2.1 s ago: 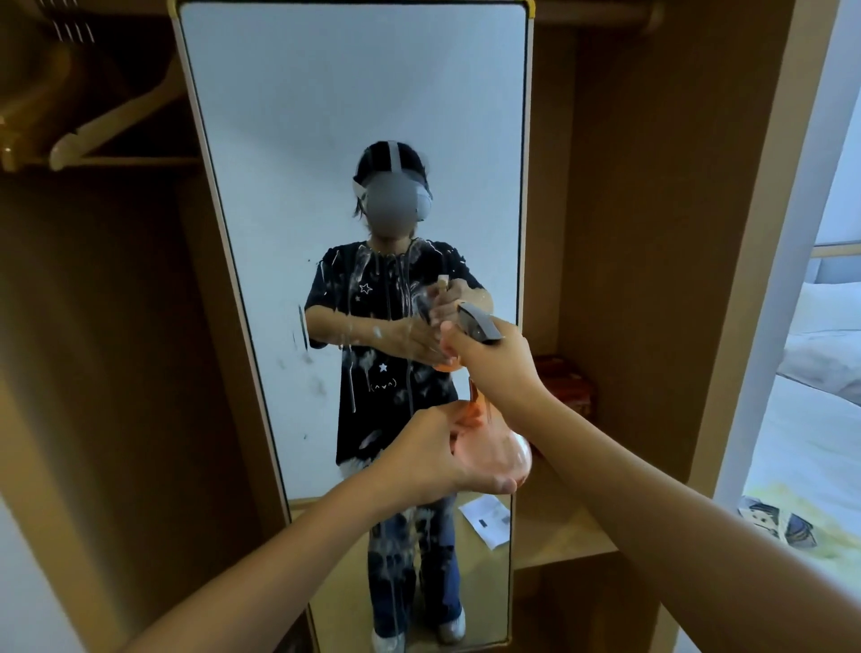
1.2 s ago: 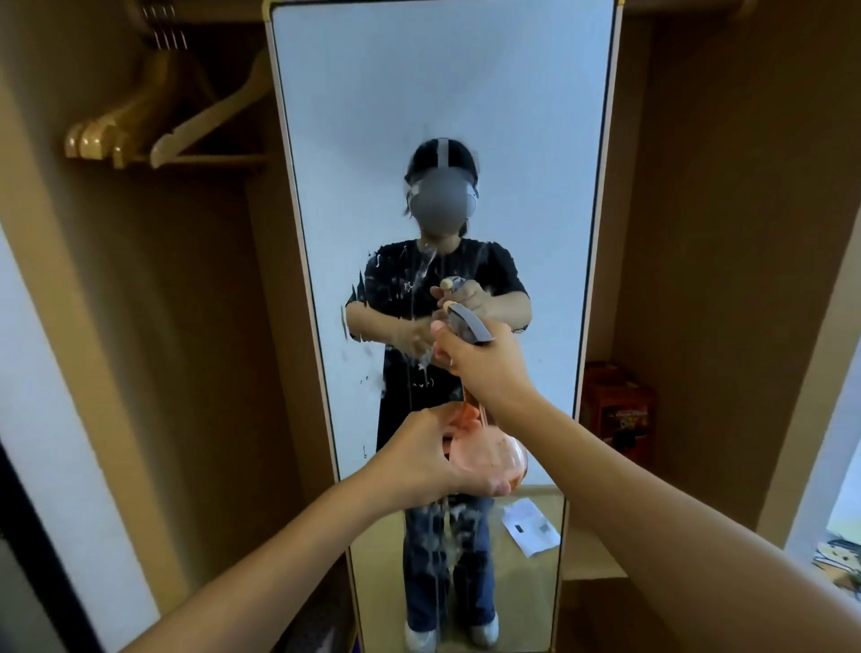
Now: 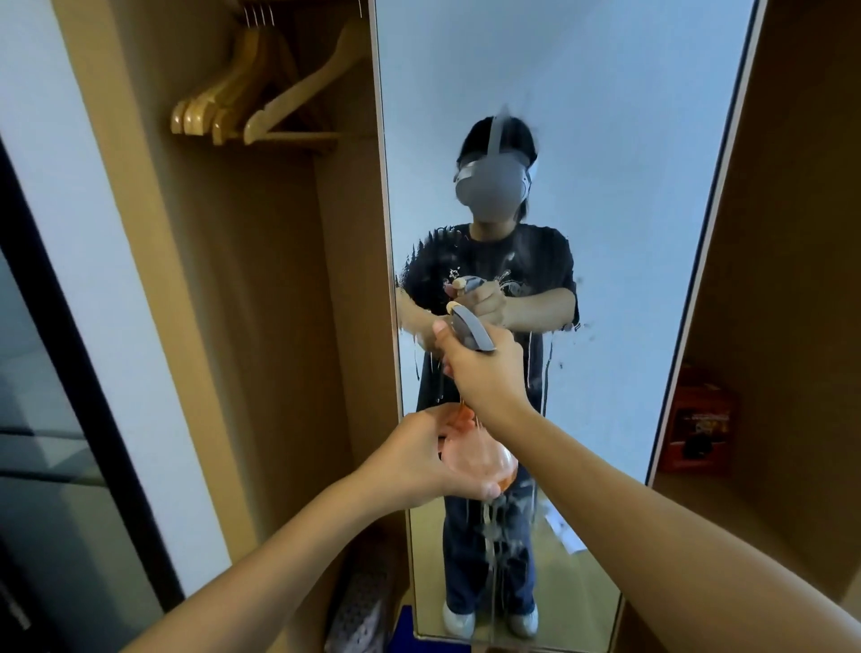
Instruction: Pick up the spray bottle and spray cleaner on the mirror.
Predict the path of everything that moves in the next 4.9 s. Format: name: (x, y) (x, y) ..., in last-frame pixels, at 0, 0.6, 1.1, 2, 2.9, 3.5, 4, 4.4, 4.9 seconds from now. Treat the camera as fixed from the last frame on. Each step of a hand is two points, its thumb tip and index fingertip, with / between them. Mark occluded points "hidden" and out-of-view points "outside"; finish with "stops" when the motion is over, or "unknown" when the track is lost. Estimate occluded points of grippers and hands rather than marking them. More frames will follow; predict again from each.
orange spray bottle with gray head: (471, 411) (455, 471) (477, 493) (553, 498) (636, 511) (679, 517) (701, 531) (691, 573) (671, 609)
left hand: (503, 485)/(490, 421) (483, 546)/(477, 481) (508, 574)/(501, 503) (591, 590)/(570, 504) (679, 603)/(646, 510) (726, 615)/(694, 523) (755, 628)/(720, 533) outside/(707, 581) outside/(687, 616)
right hand: (439, 317)/(443, 342) (427, 381)/(435, 406) (451, 405)/(460, 430) (525, 406)/(546, 427) (607, 409)/(626, 447) (655, 412)/(652, 437) (680, 422)/(695, 466) (658, 468)/(675, 504) (638, 503)/(655, 544)

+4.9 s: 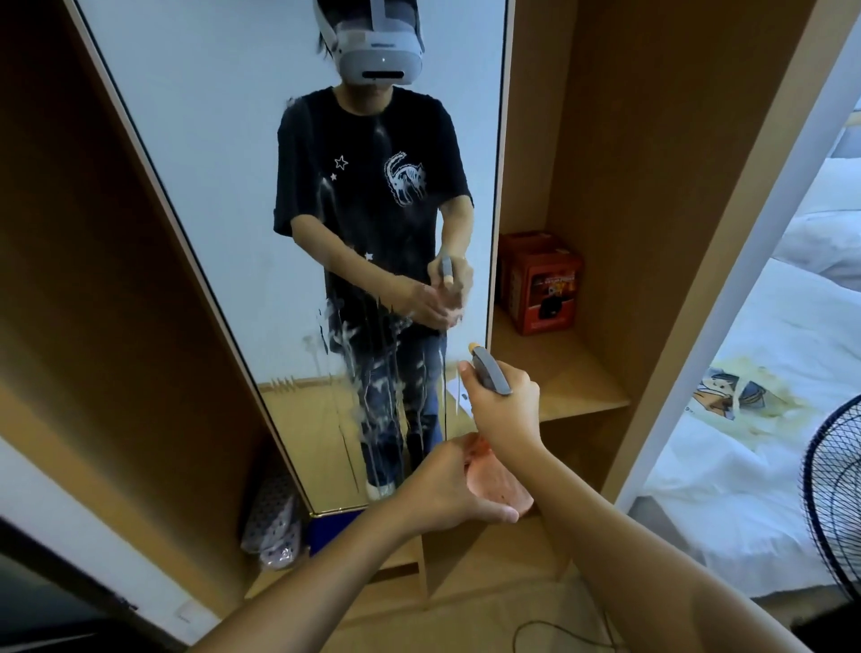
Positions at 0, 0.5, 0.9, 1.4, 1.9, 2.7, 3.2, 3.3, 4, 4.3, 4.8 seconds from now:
orange spray bottle with gray head: (487, 442) (446, 447) (417, 448) (368, 458) (318, 460) (291, 516) (301, 530) (306, 529) (358, 518) (389, 517) (433, 515)
left hand: (523, 512)/(504, 443) (482, 513)/(461, 443) (450, 514)/(434, 448) (404, 521)/(390, 460) (350, 521)/(342, 462) (316, 580)/(315, 520) (330, 590)/(327, 534) (334, 587)/(332, 528) (390, 575)/(378, 518) (422, 571)/(411, 513) (468, 571)/(453, 512)
right hand: (463, 361)/(476, 393) (415, 363)/(424, 390) (382, 367)/(392, 395) (337, 376)/(355, 408) (277, 385)/(297, 407) (263, 439)/(274, 462) (284, 448)/(289, 477) (293, 446)/(294, 471) (345, 435)/(351, 462) (374, 433)/(380, 455) (416, 432)/(419, 459)

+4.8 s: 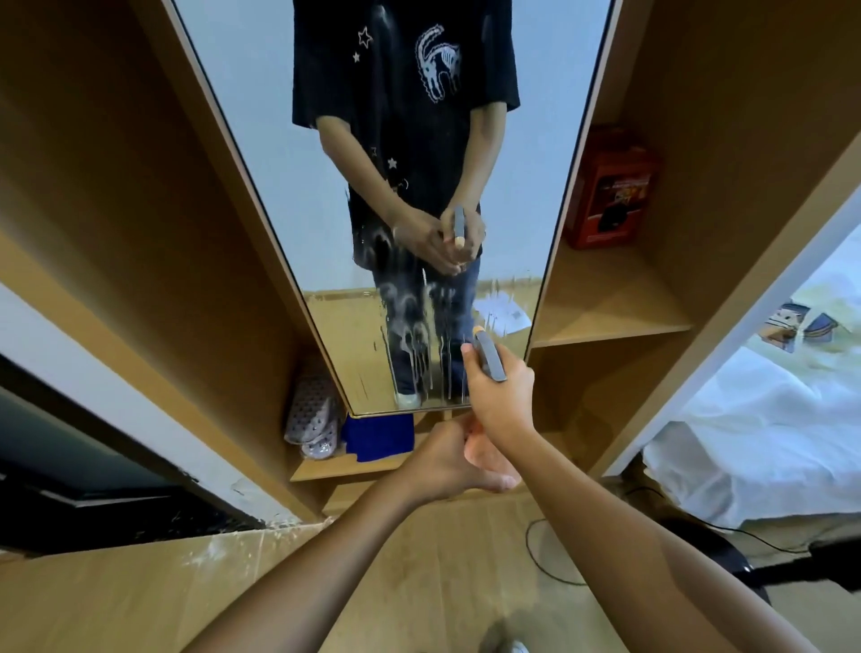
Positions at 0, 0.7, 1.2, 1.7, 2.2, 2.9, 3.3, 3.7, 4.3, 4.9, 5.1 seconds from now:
orange spray bottle with gray head: (483, 424) (531, 410) (540, 424) (524, 436) (491, 438) (435, 443) (409, 448) (389, 460) (375, 469) (397, 477) (395, 486)
left hand: (519, 479)/(503, 423) (567, 465)/(552, 413) (572, 477)/(553, 432) (556, 488)/(538, 449) (523, 483)/(507, 440) (462, 489)/(452, 450) (435, 495)/(429, 456) (414, 504)/(404, 464) (402, 508)/(391, 472) (418, 502)/(413, 483) (415, 508)/(411, 489)
right hand: (468, 341)/(471, 369) (520, 332)/(518, 349) (525, 353)/(525, 366) (507, 370)/(507, 382) (470, 373)/(473, 386) (412, 380)/(419, 393) (393, 386)/(397, 400) (367, 405)/(376, 415) (349, 421)/(358, 426) (373, 429)/(378, 434) (368, 438)/(375, 450)

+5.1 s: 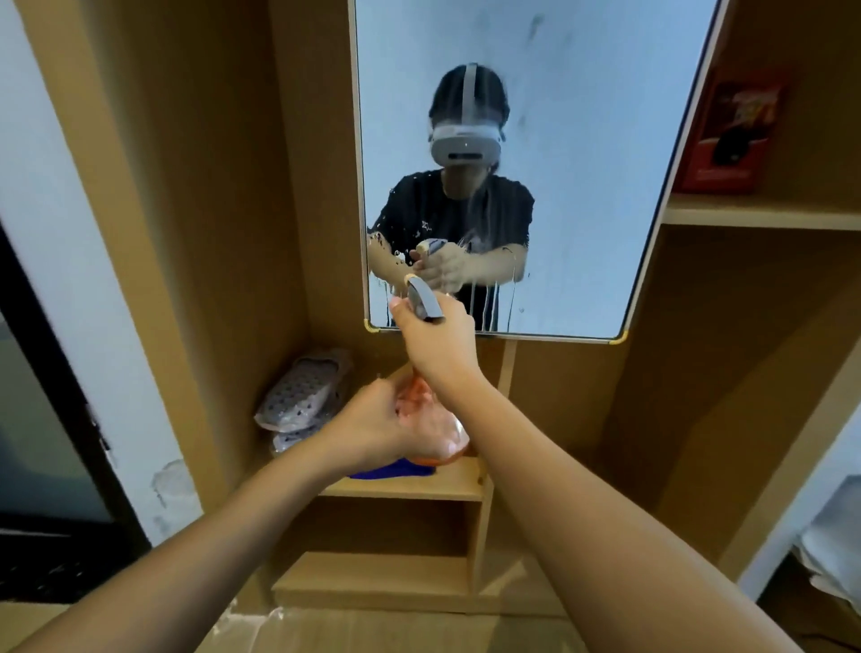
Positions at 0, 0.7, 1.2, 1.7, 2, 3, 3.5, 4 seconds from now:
orange spray bottle with gray head: (426, 390) (446, 416) (494, 420) (550, 432) (572, 436) (646, 368) outside outside
left hand: (458, 439)/(457, 395) (474, 474)/(474, 422) (530, 479)/(526, 440) (587, 492)/(579, 445) (610, 510)/(602, 446) (676, 445)/(660, 383) outside unknown
right hand: (396, 295)/(401, 321) (427, 321)/(429, 346) (477, 319)/(476, 351) (535, 329)/(530, 356) (562, 333)/(557, 361) (616, 279)/(616, 307) outside outside

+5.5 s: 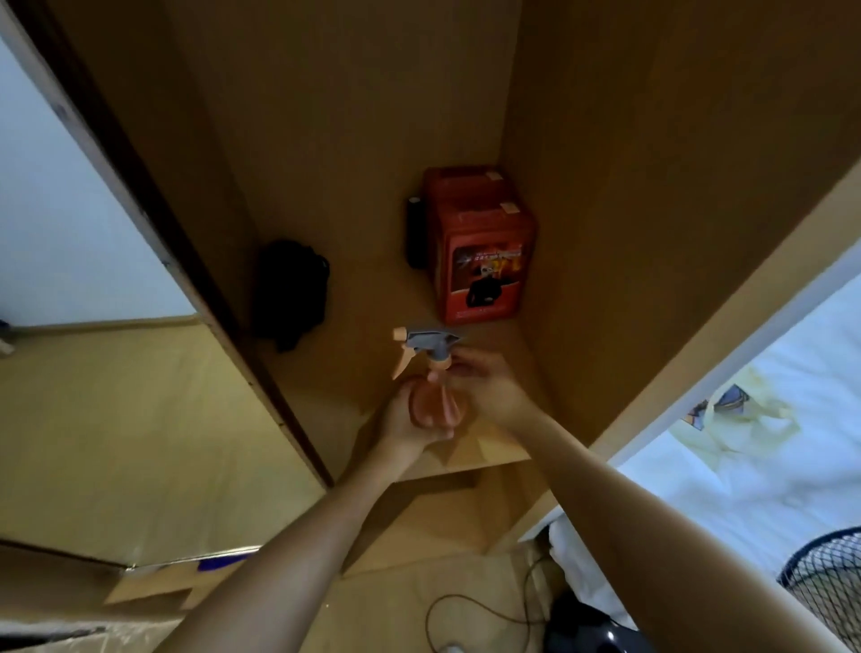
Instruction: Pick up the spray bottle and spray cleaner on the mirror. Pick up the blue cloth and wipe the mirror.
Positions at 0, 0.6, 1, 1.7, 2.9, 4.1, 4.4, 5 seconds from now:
folded blue cloth: (223, 561) (223, 561) (223, 561) (223, 561) (223, 561) (242, 516) (240, 518) (223, 534)
left hand: (452, 439)/(435, 388) (452, 428)/(414, 374) (436, 501)/(397, 452) outside (113, 609)/(112, 583) (222, 516)/(200, 495) (221, 519)/(210, 512) (200, 520)/(193, 514)
right hand: (430, 377)/(428, 360) (429, 386)/(433, 352) (433, 441)/(449, 394) outside (148, 607)/(184, 571) (260, 501)/(276, 495) (254, 504)/(269, 500) (235, 518)/(245, 509)

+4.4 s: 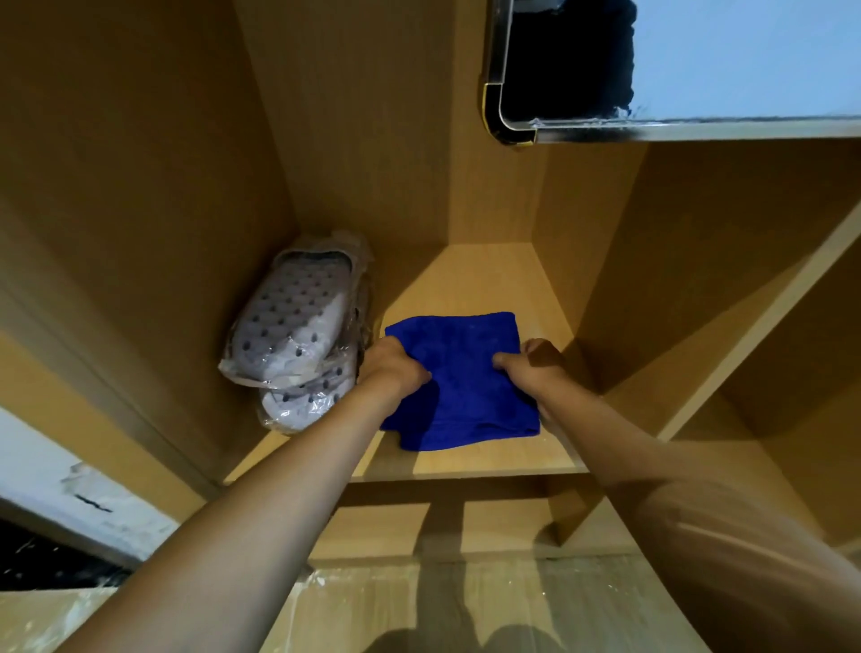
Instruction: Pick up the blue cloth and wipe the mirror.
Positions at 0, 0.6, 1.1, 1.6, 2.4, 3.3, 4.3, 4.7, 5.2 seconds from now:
folded blue cloth: (459, 380) (460, 377) (560, 498) hidden hidden hidden hidden hidden hidden
left hand: (429, 373)/(405, 363) (418, 343)/(402, 334) (459, 412)/(418, 362) unknown
right hand: (489, 354)/(504, 359) (488, 347)/(504, 333) (662, 436)/(648, 375) unknown

